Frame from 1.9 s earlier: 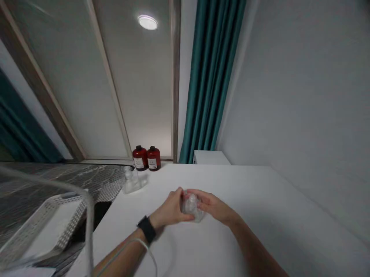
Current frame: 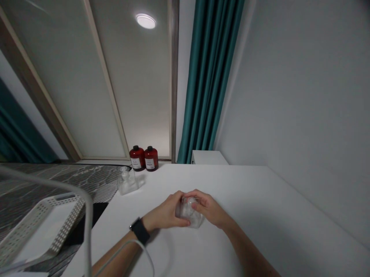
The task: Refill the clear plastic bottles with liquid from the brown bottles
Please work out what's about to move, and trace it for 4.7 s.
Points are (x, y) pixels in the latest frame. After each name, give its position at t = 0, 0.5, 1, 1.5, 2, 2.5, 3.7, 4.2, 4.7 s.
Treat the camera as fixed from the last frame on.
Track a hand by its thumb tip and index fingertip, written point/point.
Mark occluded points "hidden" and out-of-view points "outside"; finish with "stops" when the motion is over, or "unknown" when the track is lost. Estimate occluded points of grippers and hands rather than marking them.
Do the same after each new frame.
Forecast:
clear plastic bottle: (192, 214) (191, 207) (194, 212) (192, 210) (191, 209) (184, 201) (147, 177) stops
white pump dispenser top: (190, 202) (193, 199) (196, 201) (191, 201) (191, 200) (185, 194) (145, 170) stops
left hand: (187, 224)/(188, 203) (193, 218)/(186, 204) (190, 221)/(192, 196) (191, 222)/(189, 202) (190, 220)/(187, 201) (176, 213)/(179, 189) (129, 185)/(130, 173) stops
right hand: (191, 204)/(184, 198) (187, 200)/(189, 197) (196, 204)/(186, 193) (194, 208)/(186, 195) (191, 206)/(186, 194) (188, 212)/(184, 189) (146, 181)/(151, 168) (147, 180)/(152, 165) (146, 179)/(152, 164)

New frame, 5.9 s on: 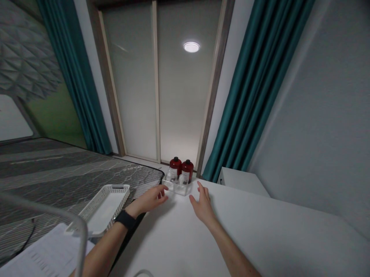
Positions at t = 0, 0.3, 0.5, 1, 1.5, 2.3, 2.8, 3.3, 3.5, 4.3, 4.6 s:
left hand: (167, 196)/(169, 193) (200, 211)/(203, 205) (216, 220)/(219, 216) (214, 226)/(219, 229) (214, 229)/(218, 232) (217, 230)/(219, 233) (218, 230)/(220, 234) (218, 230)/(218, 233) (217, 230)/(218, 232) (177, 187)/(179, 190) (173, 188)/(173, 183)
right hand: (192, 196)/(196, 181) (211, 215)/(209, 200) (226, 227)/(222, 215) (230, 236)/(221, 229) (229, 237)/(220, 232) (227, 241)/(217, 232) (227, 242)/(217, 233) (226, 242)/(216, 230) (225, 242)/(216, 230) (200, 220)/(191, 210) (184, 189)/(186, 176)

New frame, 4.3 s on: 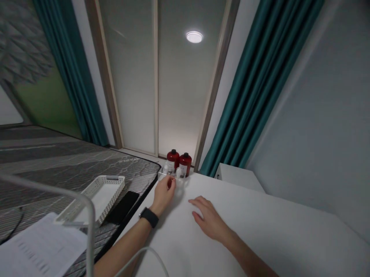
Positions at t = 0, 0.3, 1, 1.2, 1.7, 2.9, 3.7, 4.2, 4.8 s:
clear plastic bottle: (180, 179) (179, 179) (193, 199) (210, 223) (230, 236) (228, 237) (224, 235) (224, 234) (227, 237)
white pump dispenser top: (179, 172) (179, 172) (193, 193) (212, 214) (232, 226) (231, 227) (231, 227) (230, 223) (248, 224)
left hand: (174, 180)/(175, 182) (169, 180)/(169, 176) (195, 204)/(194, 184) (206, 236)/(209, 207) (220, 251)/(222, 224) (219, 254)/(220, 226) (218, 250)/(223, 222) (215, 244)/(219, 220) (216, 247)/(220, 221)
right hand: (195, 212)/(187, 203) (180, 181)/(182, 169) (198, 209)/(196, 192) (215, 237)/(211, 211) (223, 233)/(225, 218) (236, 232)/(226, 215) (222, 238)/(221, 207) (233, 234)/(227, 209) (238, 225)/(237, 212)

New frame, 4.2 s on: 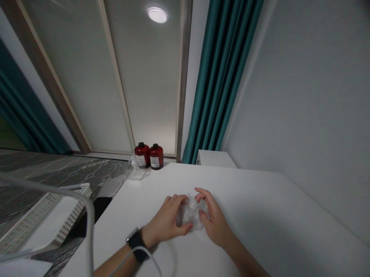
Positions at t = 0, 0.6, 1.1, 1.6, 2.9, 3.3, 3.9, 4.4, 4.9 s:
clear plastic bottle: (190, 215) (193, 217) (195, 217) (195, 216) (194, 215) (194, 215) (191, 209) (180, 206) (159, 189)
white pump dispenser top: (194, 203) (206, 200) (217, 192) (211, 192) (235, 186) (236, 187) (235, 190) stops
left hand: (187, 226)/(190, 203) (189, 228)/(191, 203) (189, 229)/(191, 204) (188, 229)/(191, 205) (187, 224)/(191, 202) (188, 224)/(191, 202) (186, 222)/(187, 195) (174, 217)/(178, 192) (158, 197)/(156, 178)
right hand: (202, 212)/(195, 191) (203, 203)/(202, 191) (214, 191)/(213, 183) (210, 192)/(208, 183) (234, 189)/(234, 184) (233, 188)/(237, 179) (196, 219)/(194, 189) (199, 202)/(195, 186) (174, 165)/(172, 161)

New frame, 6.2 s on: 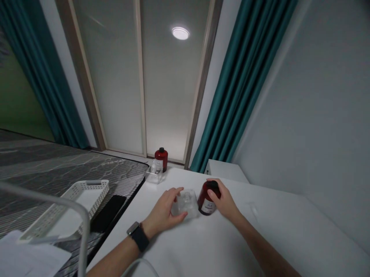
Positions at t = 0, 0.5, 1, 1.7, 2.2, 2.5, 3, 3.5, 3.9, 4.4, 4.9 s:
clear plastic bottle: (186, 205) (192, 206) (207, 206) stops
brown bottle with white label: (208, 199) (220, 214) (215, 222) (215, 222) (215, 220) (215, 220) (216, 220) (217, 220) (217, 220) (217, 221) (221, 220)
black screw cap: (213, 185) (230, 203) (222, 205) (224, 205) (223, 203) (224, 204) (219, 204) (225, 204) (226, 204) (226, 204) (231, 202)
left hand: (183, 213)/(184, 191) (185, 212)/(186, 191) (222, 211)/(229, 203) (224, 208)/(225, 208) (225, 209)/(220, 206) (225, 209)/(213, 211) (214, 201)/(227, 197) (215, 202)/(230, 201) (217, 206)/(232, 203) (222, 208)/(234, 206) (229, 207)/(228, 200)
right hand: (209, 190)/(207, 182) (223, 206)/(224, 190) (221, 215)/(219, 191) (219, 220)/(219, 191) (214, 218)/(220, 190) (215, 218)/(221, 190) (216, 220)/(220, 190) (217, 219)/(220, 190) (216, 219)/(220, 190) (216, 220)/(221, 190) (234, 211)/(235, 199)

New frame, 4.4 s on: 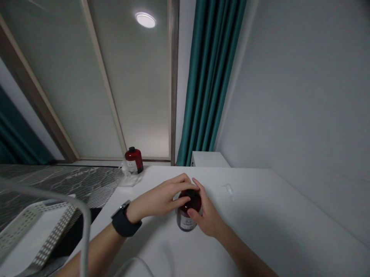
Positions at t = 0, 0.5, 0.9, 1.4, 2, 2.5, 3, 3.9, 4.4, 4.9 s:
clear plastic bottle: (177, 199) (177, 199) (177, 199) (177, 199) (177, 199) (177, 199) (167, 200) (171, 203) (174, 210) (176, 218)
brown bottle with white label: (188, 211) (187, 210) (190, 210) (190, 208) (190, 209) (191, 209) (189, 209) (189, 206) (194, 210) (196, 217)
black screw cap: (191, 193) (195, 190) (200, 193) (208, 184) (237, 193) stops
left hand: (190, 198)/(201, 193) (196, 196)/(196, 188) (201, 196)/(200, 192) (195, 203)/(199, 190) (191, 209)/(197, 194) (189, 192)/(192, 182) (169, 206)/(167, 183) (176, 214)/(170, 187) (181, 221)/(173, 194) (181, 234)/(177, 197)
right hand: (187, 210)/(193, 180) (203, 198)/(202, 186) (202, 199)/(201, 189) (210, 189)/(206, 182) (241, 198)/(236, 194) (229, 179)/(225, 176) (186, 212)/(195, 187) (190, 208)/(195, 187) (190, 210)/(198, 189) (193, 221)/(193, 196)

